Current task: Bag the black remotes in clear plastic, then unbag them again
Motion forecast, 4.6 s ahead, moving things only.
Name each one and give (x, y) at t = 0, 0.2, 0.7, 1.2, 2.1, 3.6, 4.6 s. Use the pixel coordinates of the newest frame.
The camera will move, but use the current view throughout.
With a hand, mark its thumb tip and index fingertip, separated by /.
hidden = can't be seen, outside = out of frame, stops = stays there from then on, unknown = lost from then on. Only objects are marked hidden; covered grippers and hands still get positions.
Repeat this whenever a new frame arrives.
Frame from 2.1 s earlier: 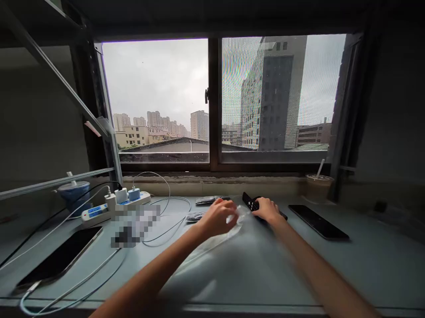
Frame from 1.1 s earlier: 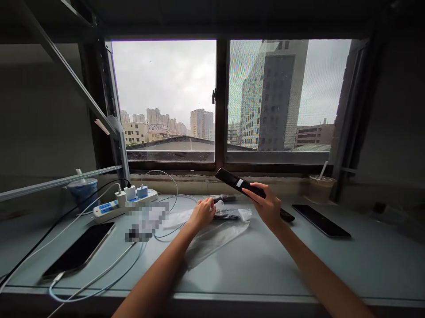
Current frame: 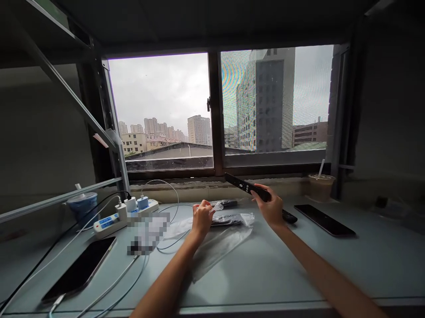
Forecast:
black remote control: (248, 187) (247, 189) (251, 200) (248, 203) (225, 216) (222, 209) (211, 219)
clear plastic bag: (188, 223) (186, 222) (191, 223) (194, 223) (195, 222) (218, 210) (220, 218)
left hand: (213, 210)/(214, 215) (212, 210)/(214, 213) (210, 213)/(218, 210) (227, 219)/(227, 212) (228, 221)/(225, 213) (220, 217)/(218, 208) (229, 225)/(230, 212)
right hand: (253, 191)/(255, 185) (257, 188)/(261, 186) (264, 191)/(263, 188) (258, 191)/(261, 191) (232, 216)/(229, 222) (242, 204)/(236, 197) (235, 215)/(233, 212)

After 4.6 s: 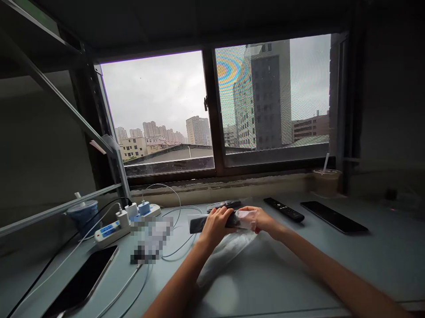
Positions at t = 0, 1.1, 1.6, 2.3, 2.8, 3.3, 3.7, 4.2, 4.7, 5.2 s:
black remote control: (215, 223) (228, 215) (242, 206) (236, 206) (230, 211) stops
clear plastic bag: (224, 221) (231, 214) (244, 205) (239, 205) (233, 209) stops
clear plastic bag: (226, 250) (226, 250) (226, 250) (226, 250) (226, 250) (226, 250) (226, 250) (229, 239) (222, 241) (205, 197)
left hand: (234, 228)/(234, 214) (233, 221)/(236, 203) (228, 222)/(227, 216) (229, 228)/(235, 226) (229, 226)/(234, 228) (223, 226)/(234, 226) (243, 231)/(238, 224) (238, 239)/(244, 238) (242, 237)/(239, 240) (207, 196)/(208, 197)
right hand: (239, 217)/(237, 214) (244, 202)/(241, 206) (261, 199)/(259, 202) (253, 202)/(254, 194) (245, 214)/(245, 200) (256, 205)/(251, 198) (253, 206)/(250, 200) (250, 209)/(246, 202) (249, 211)/(249, 204) (258, 210)/(258, 202)

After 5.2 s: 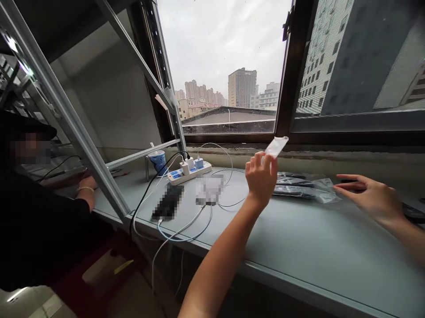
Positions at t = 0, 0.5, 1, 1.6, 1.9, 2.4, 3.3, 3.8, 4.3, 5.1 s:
black remote control: (405, 210) (405, 210) (391, 196) (371, 194) (367, 197) (361, 194) (368, 189) (370, 189) (367, 191) (379, 178)
clear plastic bag: (266, 161) (263, 156) (252, 172) (248, 187) (250, 190) (259, 187) (251, 183) (250, 185) (246, 185) (247, 173)
left hand: (274, 160)/(273, 161) (267, 157)/(272, 157) (259, 169)/(264, 171) (273, 179)/(275, 176) (277, 186)/(278, 188) (277, 180)/(281, 184) (274, 186)/(279, 183) (272, 188)/(280, 183) (274, 183)/(275, 186) (267, 176)/(279, 167)
right hand: (336, 188)/(338, 179) (333, 185)/(336, 181) (366, 191)/(365, 183) (359, 196)/(359, 184) (351, 197)/(357, 185) (347, 197)/(351, 187) (349, 186)/(347, 182) (339, 187)/(339, 181) (346, 190)/(343, 184) (363, 182)/(372, 174)

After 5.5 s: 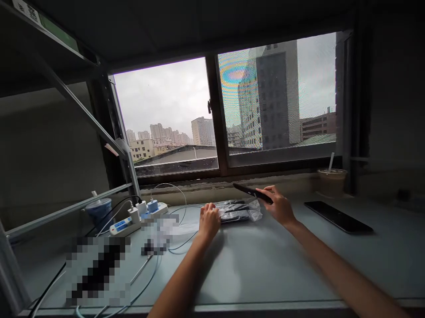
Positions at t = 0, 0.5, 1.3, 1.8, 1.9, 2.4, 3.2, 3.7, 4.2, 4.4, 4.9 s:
black remote control: (256, 193) (248, 195) (246, 195) (251, 199) (251, 200) (246, 207) (236, 213) (229, 218) (232, 214) (236, 208) (234, 207)
clear plastic bag: (193, 225) (192, 227) (196, 221) (197, 221) (196, 222) (197, 227) (198, 226) (201, 226) (203, 224) (221, 213) (224, 209)
left hand: (217, 215)/(220, 215) (220, 213)/(221, 214) (221, 213)/(221, 203) (223, 214)/(224, 210) (223, 214)/(225, 210) (227, 221)/(227, 217) (231, 220)/(230, 217) (235, 221)/(233, 213) (238, 222)/(232, 210) (228, 219)/(228, 209) (230, 216)/(224, 208)
right hand: (260, 198)/(256, 190) (259, 198)/(251, 193) (258, 197)/(251, 193) (263, 190)/(264, 189) (262, 191)/(263, 190) (254, 196)/(256, 195) (240, 212)/(241, 203) (240, 211)/(232, 202) (243, 204)/(238, 197) (255, 195)/(247, 195) (254, 196)/(244, 196)

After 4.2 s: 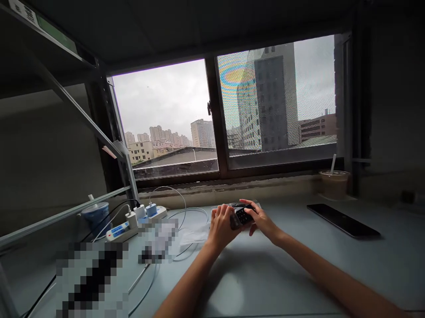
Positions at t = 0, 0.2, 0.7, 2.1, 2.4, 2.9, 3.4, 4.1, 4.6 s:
black remote control: (234, 218) (238, 212) (236, 210) (225, 222) (223, 225) (220, 232) (226, 240) stops
clear plastic bag: (204, 229) (223, 217) (226, 213) (231, 220) (231, 223) (229, 228) (230, 239) stops
left hand: (241, 226)/(234, 213) (229, 223)/(229, 213) (232, 221)/(226, 211) (244, 227)/(241, 211) (247, 229)/(244, 211) (246, 228)/(242, 209) (257, 245)/(253, 225) (251, 234)/(250, 229) (245, 245)/(242, 232)
right hand: (245, 208)/(240, 201) (258, 198)/(249, 199) (256, 200)/(246, 199) (244, 214)/(244, 214) (242, 218)/(244, 216) (252, 210)/(248, 204) (254, 204)/(253, 200) (263, 195)/(274, 211) (262, 195)/(273, 212)

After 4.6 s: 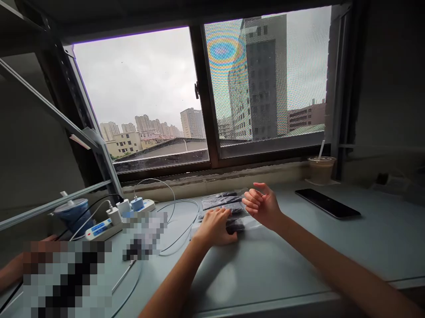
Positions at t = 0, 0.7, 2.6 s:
black remote control: (216, 230) (220, 223) (224, 224)
clear plastic bag: (222, 229) (224, 222) (230, 222)
left hand: (235, 234)/(233, 221) (241, 227)/(236, 213) (241, 224)/(238, 210)
right hand: (253, 184)/(264, 201) (251, 186)/(255, 196) (256, 195)/(256, 200)

